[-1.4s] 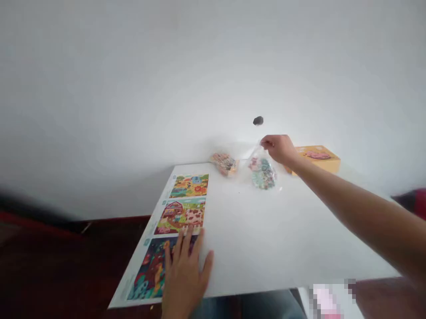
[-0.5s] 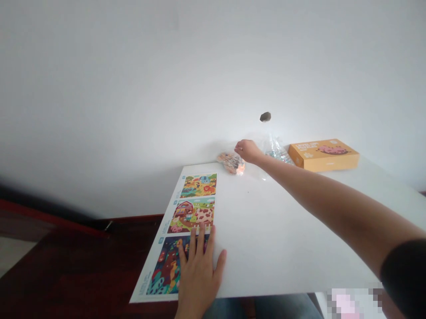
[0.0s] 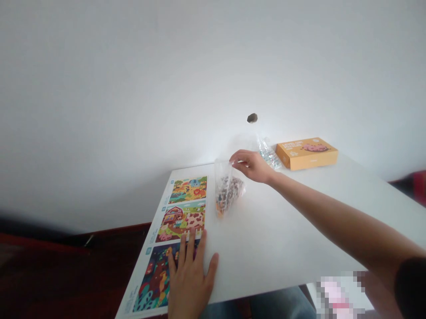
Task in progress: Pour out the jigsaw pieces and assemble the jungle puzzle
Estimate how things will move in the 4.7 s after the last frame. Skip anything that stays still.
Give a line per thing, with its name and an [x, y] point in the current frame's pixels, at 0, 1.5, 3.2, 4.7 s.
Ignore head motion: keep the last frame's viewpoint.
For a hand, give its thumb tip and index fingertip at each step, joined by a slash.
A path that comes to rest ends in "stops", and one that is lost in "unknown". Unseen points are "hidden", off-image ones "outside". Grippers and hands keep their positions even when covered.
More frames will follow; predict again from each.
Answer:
clear plastic bag for orange-backed pieces: [229, 189] [246, 222] [243, 215] [234, 187]
pile of orange-backed jigsaw pieces: [229, 196] [246, 226] [244, 217] [236, 194]
left hand: [211, 256]/[205, 232] [227, 206]/[223, 218] [219, 204]/[215, 197] [217, 166]/[217, 167]
right hand: [234, 165]/[232, 167] [269, 193]/[269, 206] [250, 199]/[249, 202] [243, 203]/[250, 186]

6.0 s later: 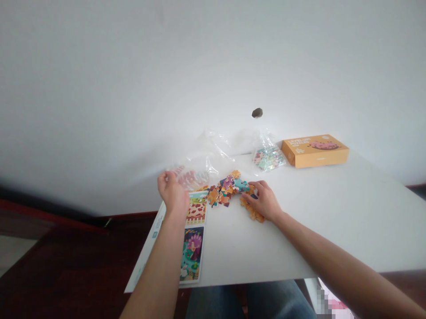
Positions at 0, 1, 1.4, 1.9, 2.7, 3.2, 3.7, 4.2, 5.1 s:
clear plastic bag for orange-backed pieces: [203, 166] [238, 171] [287, 145] [310, 142] [315, 149] stops
pile of orange-backed jigsaw pieces: [236, 191] [241, 194] [241, 194] [241, 194] [243, 196] [250, 201] [245, 224] [248, 223] [251, 219]
left hand: [172, 167]/[172, 172] [217, 188]/[218, 190] [213, 187]/[213, 178] [219, 191]/[221, 181] [233, 194]/[229, 177] [251, 196]/[245, 183] [226, 195]/[231, 185] [230, 198]/[233, 192] [221, 192]/[222, 186]
right hand: [244, 194]/[248, 184] [253, 183]/[254, 184] [289, 164]/[285, 166] [307, 157]/[311, 160] [251, 204]/[254, 180] [253, 209]/[246, 188] [256, 211]/[243, 198] [238, 237]/[227, 216] [245, 218]/[239, 201]

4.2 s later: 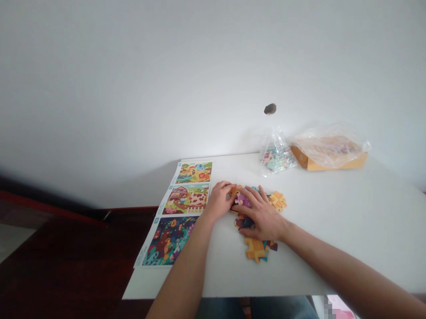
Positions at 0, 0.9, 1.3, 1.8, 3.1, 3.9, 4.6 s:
dark blue jigsaw piece: hidden [230, 185] [229, 195] [248, 192] [239, 198] hidden hidden
left hand: [236, 192]/[239, 186] [227, 185]/[227, 179] [225, 190]/[229, 189] [243, 208]/[246, 193] [236, 203]/[244, 192] [247, 216]/[251, 194] [238, 199]/[244, 196]
right hand: [243, 232]/[232, 209] [251, 212]/[245, 195] [251, 210]/[241, 195] [255, 206]/[251, 188] [259, 210]/[250, 196] [255, 209]/[250, 188] [258, 196]/[253, 194]

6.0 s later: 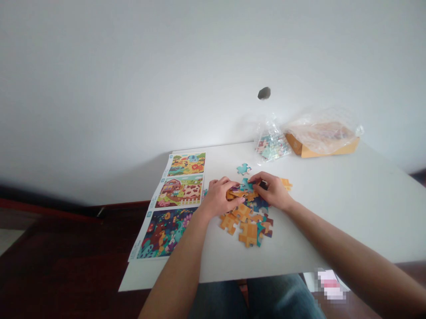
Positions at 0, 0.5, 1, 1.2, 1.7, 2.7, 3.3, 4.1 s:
left hand: [243, 198]/[241, 186] [231, 187]/[232, 176] [235, 193]/[234, 177] [230, 189]/[233, 176] [239, 196]/[242, 184] [238, 191]/[238, 181] [221, 183]/[224, 178] [230, 186]/[228, 177]
right hand: [255, 187]/[250, 181] [253, 191]/[250, 172] [253, 188]/[252, 171] [249, 199]/[245, 183] [245, 197]/[242, 188] [252, 193]/[247, 191] [260, 188]/[252, 191] [254, 182]/[256, 179]

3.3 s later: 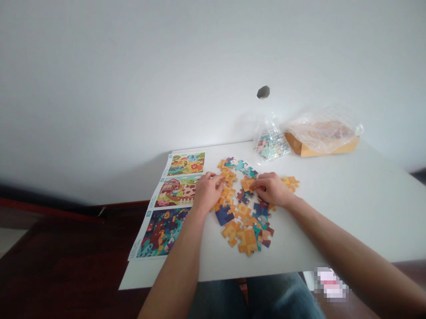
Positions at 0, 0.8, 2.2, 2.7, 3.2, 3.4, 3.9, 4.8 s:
purple, white and teal jigsaw piece: [230, 163] [230, 163] [233, 171] [230, 175] [221, 175] stops
teal and white jigsaw piece: [241, 166] [241, 166] [242, 172] [243, 174] [244, 175] stops
left hand: [221, 182]/[223, 177] [230, 186]/[227, 176] [230, 183]/[231, 179] [229, 181]/[231, 173] [223, 178]/[225, 171] stops
right hand: [260, 187]/[252, 190] [253, 182]/[256, 178] [239, 178]/[236, 170] [242, 185]/[233, 174] [244, 181]/[243, 177] [245, 180]/[244, 174] [247, 181]/[246, 168] [248, 182]/[248, 170]

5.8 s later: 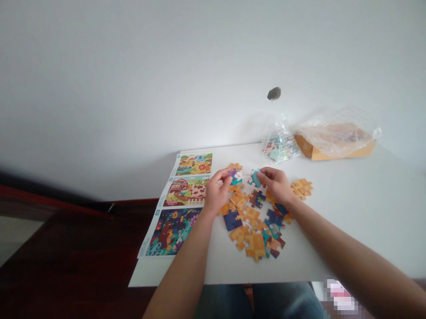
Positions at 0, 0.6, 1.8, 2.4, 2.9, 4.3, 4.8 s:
left hand: [231, 177]/[232, 170] [235, 181]/[238, 174] [234, 179]/[233, 174] [233, 178]/[233, 174] [237, 179]/[237, 174] [237, 180]/[230, 172] [240, 183]/[232, 175]
right hand: [256, 173]/[260, 181] [258, 171]/[258, 175] [258, 173]/[260, 173] [257, 174]/[259, 172] [256, 175]/[256, 178] [253, 181]/[250, 172] [253, 180]/[253, 170]

